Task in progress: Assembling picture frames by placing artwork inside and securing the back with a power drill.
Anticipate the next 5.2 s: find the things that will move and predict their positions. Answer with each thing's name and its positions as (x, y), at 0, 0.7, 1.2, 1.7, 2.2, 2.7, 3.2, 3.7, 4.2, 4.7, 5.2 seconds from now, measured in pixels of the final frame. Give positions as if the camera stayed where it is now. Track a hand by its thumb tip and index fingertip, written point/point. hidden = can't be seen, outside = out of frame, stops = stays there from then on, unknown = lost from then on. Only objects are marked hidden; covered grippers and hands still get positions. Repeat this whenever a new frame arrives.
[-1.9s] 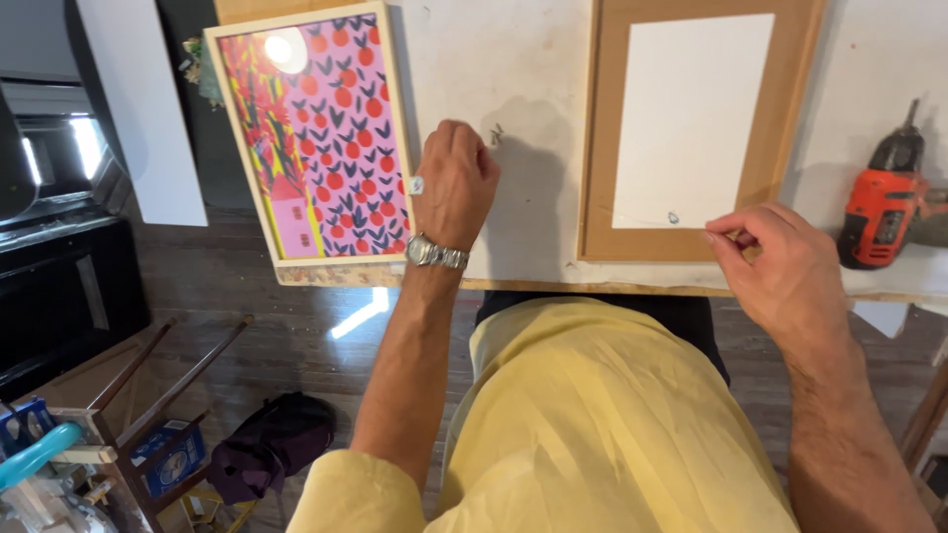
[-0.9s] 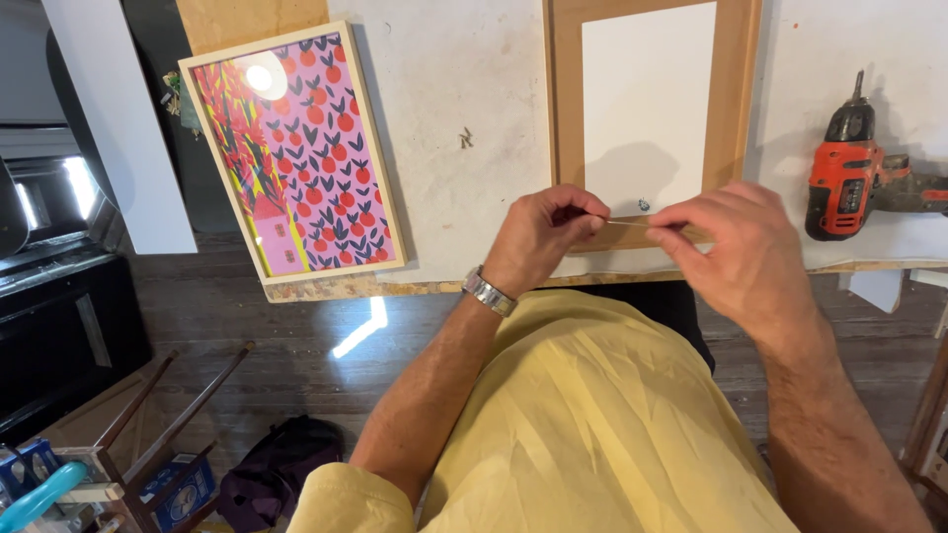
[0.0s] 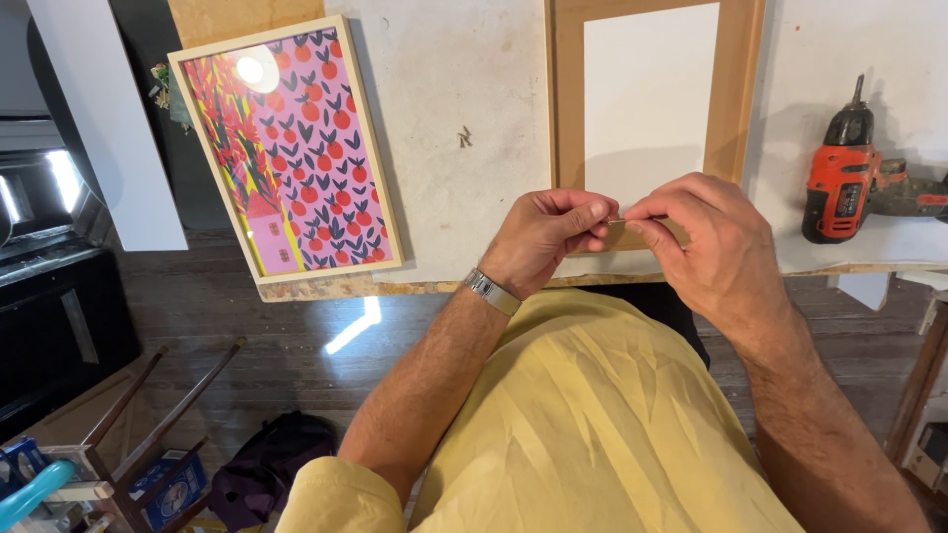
orange and black cordless drill: (847, 185) (847, 185) (847, 185) (847, 185) (847, 185) (849, 306) (697, 296) (667, 291) (651, 296) (629, 299) (642, 303)
thin metal hanging wire: (621, 221) (632, 226) (664, 222) (748, 220) (744, 187) (663, 193) (658, 164) (654, 173) (649, 171) (639, 217) (644, 185)
small metal screw: (612, 221) (623, 228) (656, 227) (728, 222) hidden hidden hidden hidden hidden hidden hidden
left hand: (603, 207)/(613, 210) (620, 220)/(625, 230) (653, 231)/(653, 224) (725, 227)/(719, 224) (691, 209)/(689, 201) (586, 228)/(603, 229) (562, 223)/(578, 207) (536, 225)/(582, 207) (528, 218)/(572, 204) (523, 217)/(566, 211) (536, 219)/(559, 202)
right hand: (630, 214)/(636, 215) (647, 214)/(642, 220) (675, 217)/(672, 226) (759, 221)/(774, 200) (863, 246)/(890, 160) (807, 324)/(816, 287) (663, 317)/(685, 323) (638, 314)/(654, 313) (627, 319)/(636, 297) (616, 318)/(621, 292) (623, 323)/(629, 299)

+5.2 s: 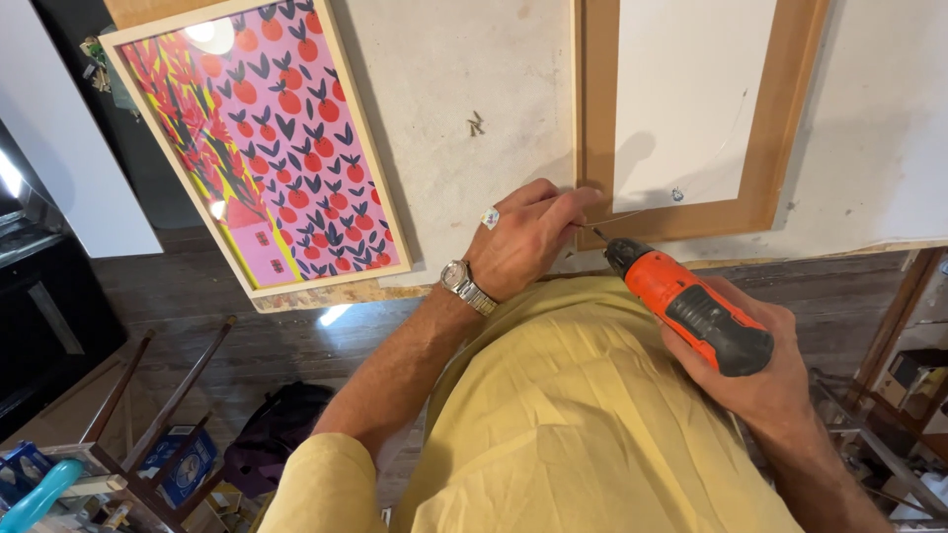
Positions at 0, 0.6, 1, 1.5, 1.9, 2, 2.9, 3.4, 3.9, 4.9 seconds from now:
orange and black cordless drill: (690, 306) (683, 302) (660, 291) (653, 284) (647, 288) (645, 288) (642, 290) (635, 285) (618, 285) (617, 278)
thin metal hanging wire: (696, 175) (690, 196) (692, 207) (698, 197) (687, 205) (689, 215) (683, 216) (684, 200) (689, 218) (676, 239)
right hand: (668, 328)/(675, 302) (666, 325)/(669, 300) (652, 310)/(658, 287) (650, 305)/(651, 286) (655, 305)/(652, 292) (655, 307)/(648, 290) (655, 316)/(649, 288) (629, 327)/(641, 288) (612, 318)/(638, 285) (632, 319)/(639, 300)

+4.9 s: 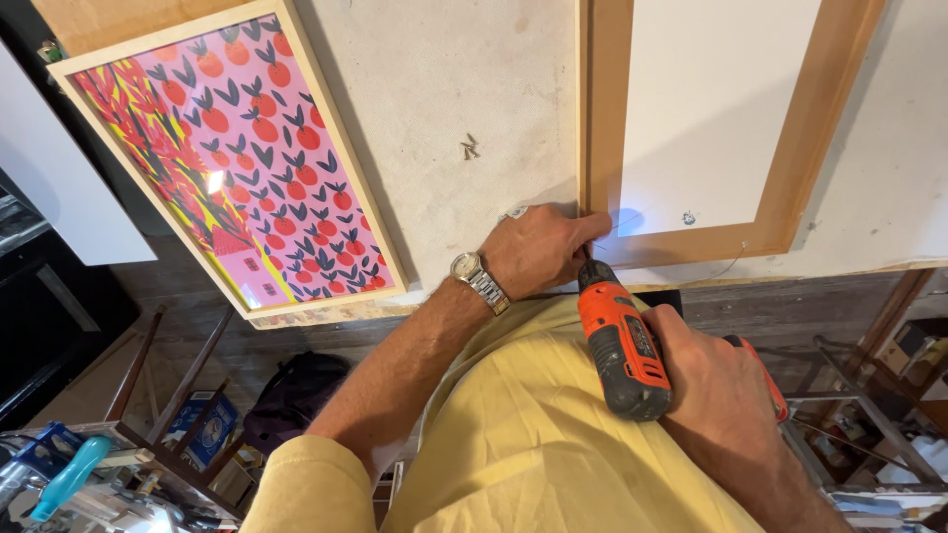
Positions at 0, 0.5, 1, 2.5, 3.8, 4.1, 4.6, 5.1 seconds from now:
thin metal hanging wire: (687, 278) (680, 282) (671, 259) (680, 204) (675, 250) (676, 252) (676, 254) (678, 261)
right hand: (637, 369)/(646, 345) (626, 371)/(648, 345) (617, 372)/(646, 345) (637, 363)/(648, 345) (636, 358)/(646, 344) (635, 358)/(645, 344) (637, 357)/(647, 343) (636, 375)/(646, 320)

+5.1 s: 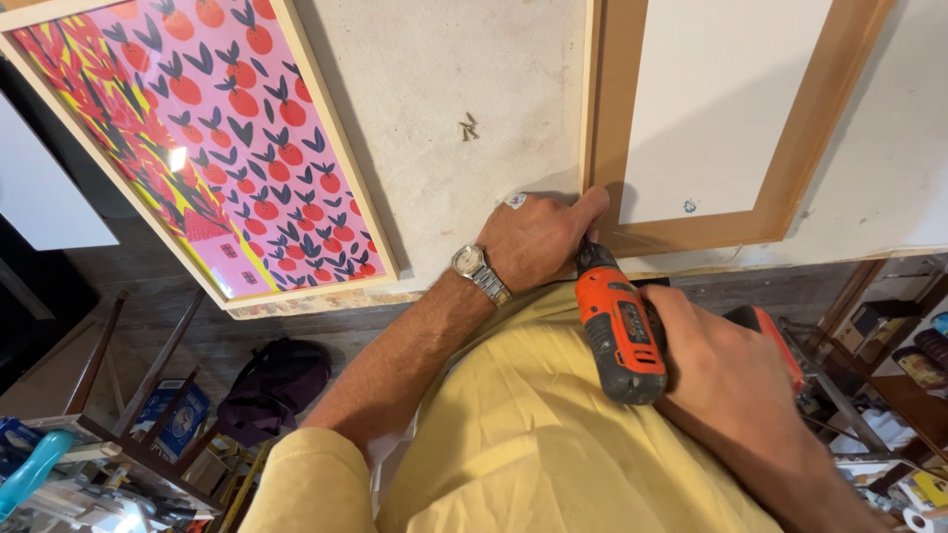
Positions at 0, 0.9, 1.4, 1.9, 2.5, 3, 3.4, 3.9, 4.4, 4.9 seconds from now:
orange and black cordless drill: (621, 326) outside outside outside outside stops
thin metal hanging wire: (674, 249) (663, 227) (663, 227) (663, 227) (663, 227) (663, 227) (663, 227) (619, 231) (586, 215) (612, 214)
small metal screw: hidden hidden hidden hidden hidden hidden hidden (852, 335) (867, 295) (839, 270)
left hand: (577, 243)/(587, 217) (605, 237)/(581, 239) (490, 184)/(469, 170) (463, 144)/(470, 145) (465, 166)/(465, 148) (469, 157)/(479, 162) (666, 277)/(688, 282) (866, 340)/(863, 337) (810, 251)/(809, 238) (817, 270)/(825, 265)
right hand: (638, 365)/(647, 310) (911, 260)/outside unknown

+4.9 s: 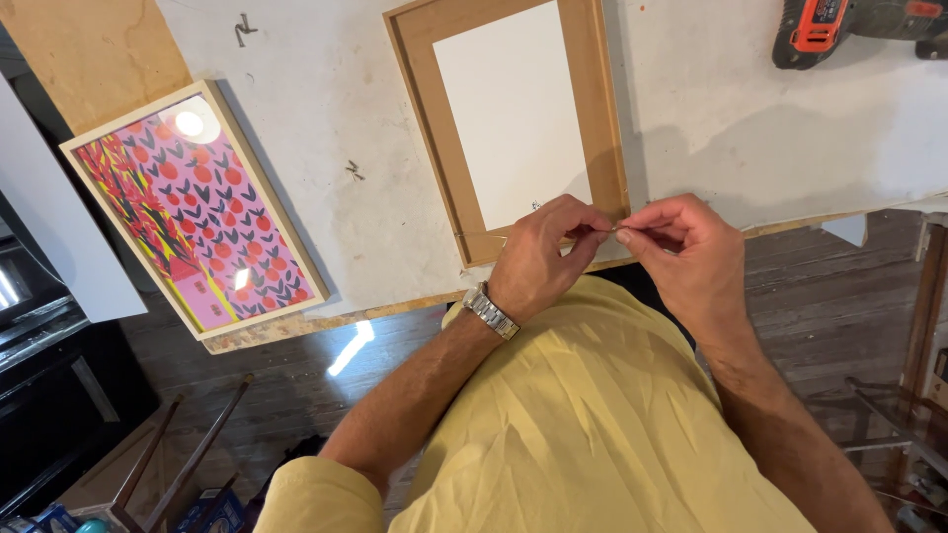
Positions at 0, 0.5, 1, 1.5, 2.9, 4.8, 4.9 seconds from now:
orange and black cordless drill: (822, 21) (822, 21) (822, 21) (822, 21) (822, 21) (833, 135) (783, 176)
thin metal hanging wire: (501, 238) (502, 238) (503, 239) (504, 239) (521, 244) (508, 252) (506, 251)
left hand: (603, 233)/(604, 226) (601, 229)/(603, 223) (603, 230)/(607, 226) (603, 232)/(608, 226) (621, 232)/(624, 225) (614, 194)/(610, 208) (611, 190)/(607, 207)
right hand: (620, 231)/(634, 217) (619, 233)/(639, 226) (618, 233)/(630, 221) (616, 227)/(628, 225) (628, 220)/(640, 224) (826, 146)/(833, 148) (770, 241)/(763, 205)

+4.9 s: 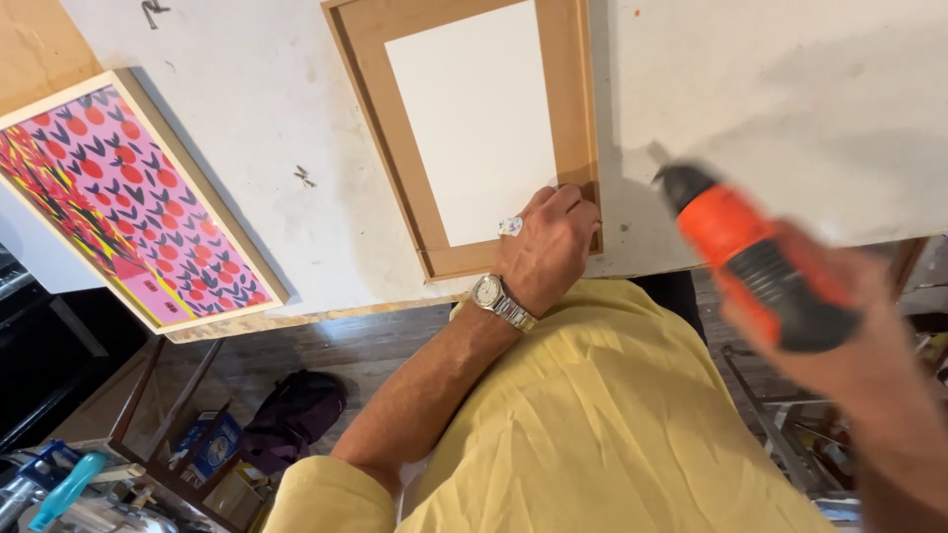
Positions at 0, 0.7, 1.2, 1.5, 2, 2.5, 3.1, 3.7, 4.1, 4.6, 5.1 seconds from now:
orange and black cordless drill: (752, 259) (656, 316) (645, 314) (636, 315) (627, 319) (625, 314) (631, 306) stops
left hand: (582, 218)/(576, 236) (584, 217)/(577, 231) (582, 216)/(576, 230) (578, 217)/(577, 230) (567, 220)/(578, 230) (559, 224)/(577, 226) (573, 215)/(575, 230) (561, 220)/(574, 227) stops
right hand: (729, 315)/(730, 276) (660, 344)/(652, 317) (630, 338)/(644, 316) (645, 343)/(644, 306) (652, 353)/(643, 309) (639, 342)/(636, 311) (642, 341)/(641, 316) (646, 334)/(649, 327) (647, 339)/(648, 328) (645, 340)/(651, 324) (647, 338)/(650, 319)

